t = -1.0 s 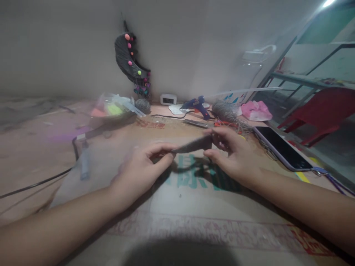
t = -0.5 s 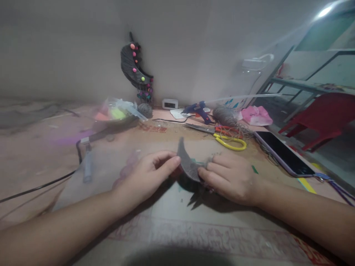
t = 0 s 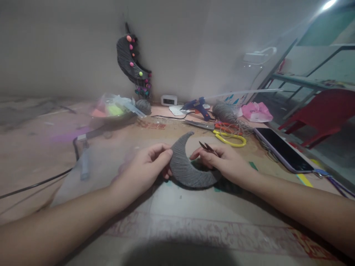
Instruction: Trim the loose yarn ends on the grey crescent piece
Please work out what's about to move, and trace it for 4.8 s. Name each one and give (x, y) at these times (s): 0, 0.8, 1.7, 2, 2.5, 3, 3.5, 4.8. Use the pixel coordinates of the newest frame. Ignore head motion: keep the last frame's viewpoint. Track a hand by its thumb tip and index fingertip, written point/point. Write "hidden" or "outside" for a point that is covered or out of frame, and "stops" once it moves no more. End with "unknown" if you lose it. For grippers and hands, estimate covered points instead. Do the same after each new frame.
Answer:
grey yarn-wrapped crescent: (185, 170) (183, 173) (186, 176) (189, 182) (190, 183) (189, 177) (185, 168) (190, 181)
small dark thread snips: (209, 149) (206, 131) (201, 165) (204, 160) (204, 166) (206, 160) (198, 169) (195, 160)
left hand: (173, 151)/(175, 162) (176, 148)/(173, 167) (182, 152)/(178, 167) (182, 159)/(178, 180) (185, 167)/(182, 174) (183, 164)/(180, 169) (179, 161)/(177, 162) (181, 165)/(178, 165)
right hand: (197, 152)/(192, 161) (202, 134)/(198, 131) (187, 178)/(193, 175) (187, 169)/(200, 175) (189, 170)/(200, 177) (190, 164)/(202, 170) (195, 177)/(188, 161) (196, 165)/(191, 156)

